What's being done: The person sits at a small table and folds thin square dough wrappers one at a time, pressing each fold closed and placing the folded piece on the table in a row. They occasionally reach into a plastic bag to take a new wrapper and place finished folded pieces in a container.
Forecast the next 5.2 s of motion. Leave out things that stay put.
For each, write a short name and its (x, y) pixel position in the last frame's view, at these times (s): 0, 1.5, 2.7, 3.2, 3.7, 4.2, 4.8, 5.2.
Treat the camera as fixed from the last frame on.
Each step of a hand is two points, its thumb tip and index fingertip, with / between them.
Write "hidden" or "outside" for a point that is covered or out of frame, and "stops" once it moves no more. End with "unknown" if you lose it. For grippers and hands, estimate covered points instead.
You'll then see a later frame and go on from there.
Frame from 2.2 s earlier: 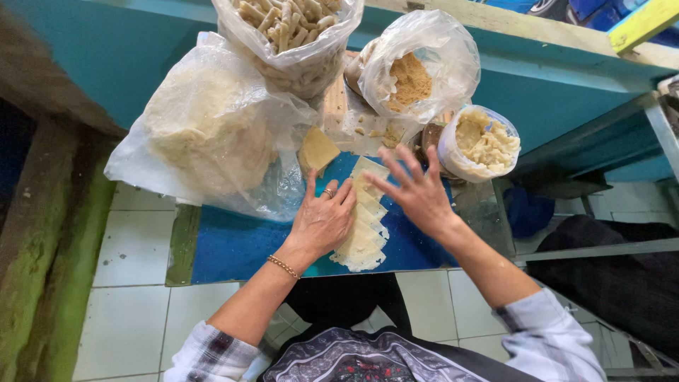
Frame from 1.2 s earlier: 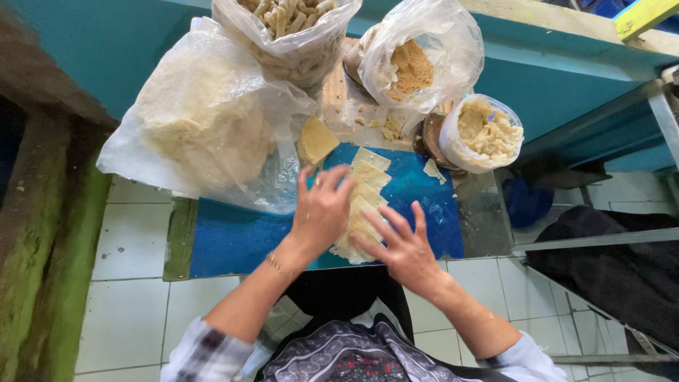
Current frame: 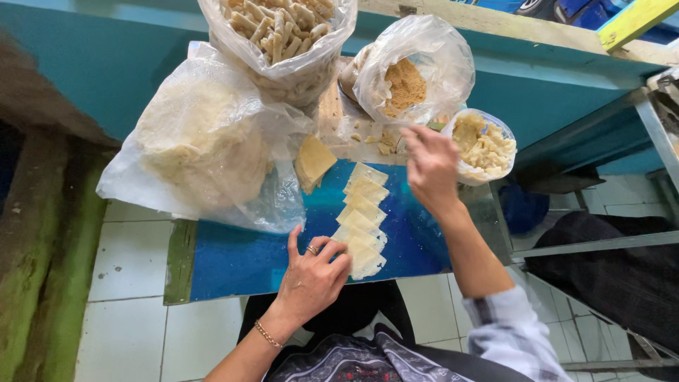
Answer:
white plastic spoon: hidden hidden (367, 251) (384, 231) (397, 163) (410, 95) stops
left hand: (345, 267)/(344, 266) (342, 267)/(347, 259) (341, 269)/(360, 250) (336, 276)/(349, 255) (342, 275)/(333, 250) (361, 290)/(356, 259) (333, 268)/(324, 253) (333, 268)/(329, 266)
right hand: (413, 157)/(405, 132) (400, 72)/(397, 69) (387, 251)/(384, 245) (404, 231)/(400, 226) (403, 94)/(410, 82) (393, 233)/(395, 221) (378, 259)/(383, 254) (373, 260)/(382, 253)

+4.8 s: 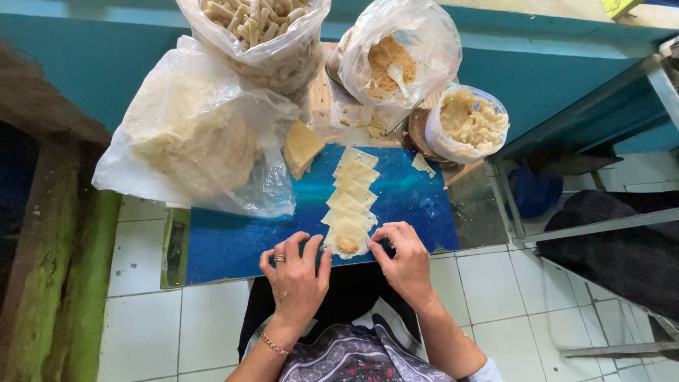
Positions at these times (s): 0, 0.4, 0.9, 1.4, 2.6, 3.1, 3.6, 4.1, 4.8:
thin dough wrapper: (347, 242) (347, 243) (347, 243) (351, 245) (346, 237) (345, 235) (345, 232) (347, 227) (344, 218)
left hand: (328, 252)/(318, 238) (328, 252)/(324, 250) (331, 253)/(327, 252) (345, 260)/(342, 248) (342, 239)/(336, 238) (342, 238)/(336, 237) (340, 240)/(338, 239) (340, 236)/(340, 234) (338, 228)/(341, 224)
right hand: (372, 242)/(378, 237) (369, 243)/(376, 237) (368, 244)/(375, 241) (360, 264)/(361, 245) (352, 248)/(354, 241) (354, 241)/(354, 234) (352, 243)/(355, 234) (355, 233)/(353, 225) (358, 228)/(350, 217)

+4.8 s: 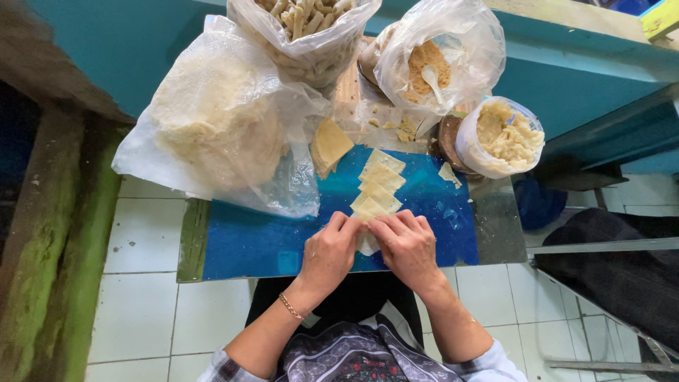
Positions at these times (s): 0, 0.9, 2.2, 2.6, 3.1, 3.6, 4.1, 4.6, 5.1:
white plastic spoon: (431, 79) (431, 79) (431, 79) (431, 79) (429, 78) (426, 106) (422, 139) (383, 233) (385, 234)
thin dough wrapper: (364, 222) (381, 17) hidden hidden hidden hidden hidden hidden hidden
left hand: (356, 231)/(360, 227) (360, 235)/(355, 233) (357, 236)/(355, 232) (356, 239)/(360, 230) (353, 235)/(353, 230) (360, 239)/(357, 234) (352, 233)/(354, 223) (356, 246)/(367, 234) (355, 250)/(363, 236)
right hand: (376, 233)/(370, 221) (391, 17)/(394, 14) (491, 170)/(501, 162) (383, 238)/(360, 215) (433, 87)/(437, 83) (415, 67)/(414, 67) (440, 140)/(434, 142) (399, 237)/(393, 227) (409, 235)/(394, 217)

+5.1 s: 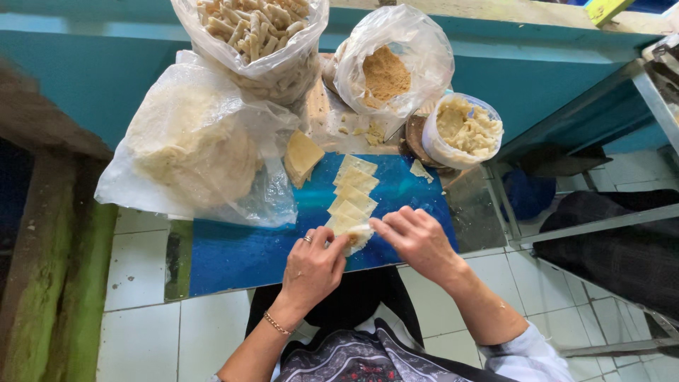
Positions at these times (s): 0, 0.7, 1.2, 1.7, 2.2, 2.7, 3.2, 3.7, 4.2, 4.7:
white plastic spoon: (362, 232) (375, 86) stops
thin dough wrapper: (353, 242) (353, 242) (348, 240) (348, 242) (347, 242) (347, 243) (349, 235) (355, 251) stops
left hand: (340, 253)/(345, 239) (337, 253)/(324, 245) (333, 246)/(327, 246) (332, 250)/(327, 243) (333, 250)/(330, 243) (337, 259)/(338, 249) (332, 237)/(331, 232) (336, 249)/(334, 244) (351, 263)/(347, 263) (352, 264)/(350, 262)
right hand: (390, 233)/(372, 217) (380, 135)/(381, 136) (365, 239)/(370, 234) (372, 240)/(377, 229) (365, 245)/(370, 241) (349, 263)/(354, 242) (371, 255)/(359, 241) (357, 260)/(363, 257) (359, 266)/(360, 259) (360, 267)/(362, 260)

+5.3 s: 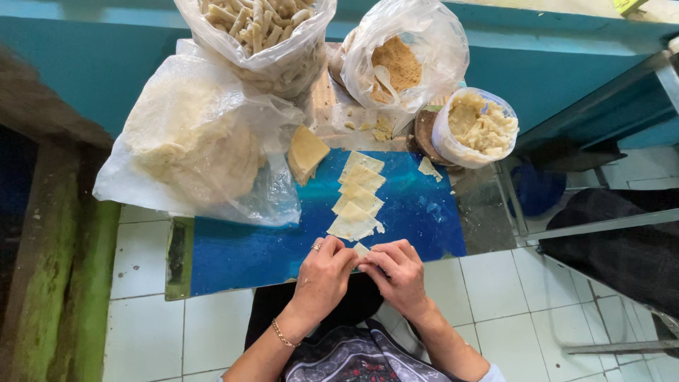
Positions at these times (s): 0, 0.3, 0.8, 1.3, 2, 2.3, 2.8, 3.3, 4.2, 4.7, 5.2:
thin dough wrapper: (361, 254) (359, 252) (358, 249) (359, 249) (347, 120) hidden hidden hidden hidden hidden hidden
left hand: (354, 260)/(352, 259) (349, 265)/(356, 257) (351, 256)/(353, 252) (353, 250)/(351, 248) (341, 243)/(338, 236) (337, 239)/(332, 225) (340, 241)/(338, 227) (339, 236)/(341, 214) (342, 230)/(342, 214) (342, 235)/(342, 223) (345, 235)/(344, 224)
right hand: (363, 263)/(368, 256) (364, 255)/(367, 250) (364, 258)/(368, 247) (367, 254)/(368, 243) (364, 140)/(356, 124) (312, 29)/outside (466, 159)/(472, 143) (392, 208)/(376, 195) (455, 175)/(468, 160) (393, 76)/(394, 69) (399, 80)/(403, 73)

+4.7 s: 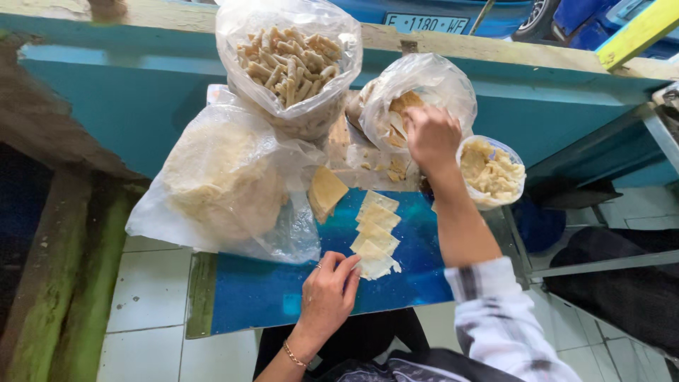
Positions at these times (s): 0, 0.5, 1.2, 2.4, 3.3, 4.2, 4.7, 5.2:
white plastic spoon: (398, 124) hidden hidden (396, 224) (385, 248) (406, 177) (416, 140) (416, 140)
thin dough wrapper: (376, 262) (376, 262) (376, 262) (376, 262) (376, 262) (376, 262) (371, 261) (378, 282)
left hand: (357, 272)/(357, 259) (360, 272)/(359, 261) (364, 276)/(363, 264) (352, 269)/(354, 259) (359, 277)/(368, 260) (357, 272)/(353, 257) (351, 268)/(344, 265) (357, 286)/(350, 285)
right hand: (405, 120)/(406, 114) (407, 122)/(411, 116) (410, 109)/(413, 105) (409, 223)/(407, 221) (397, 243)/(398, 237) (411, 127)/(408, 124) (384, 260)/(390, 257) (390, 280)/(392, 274)

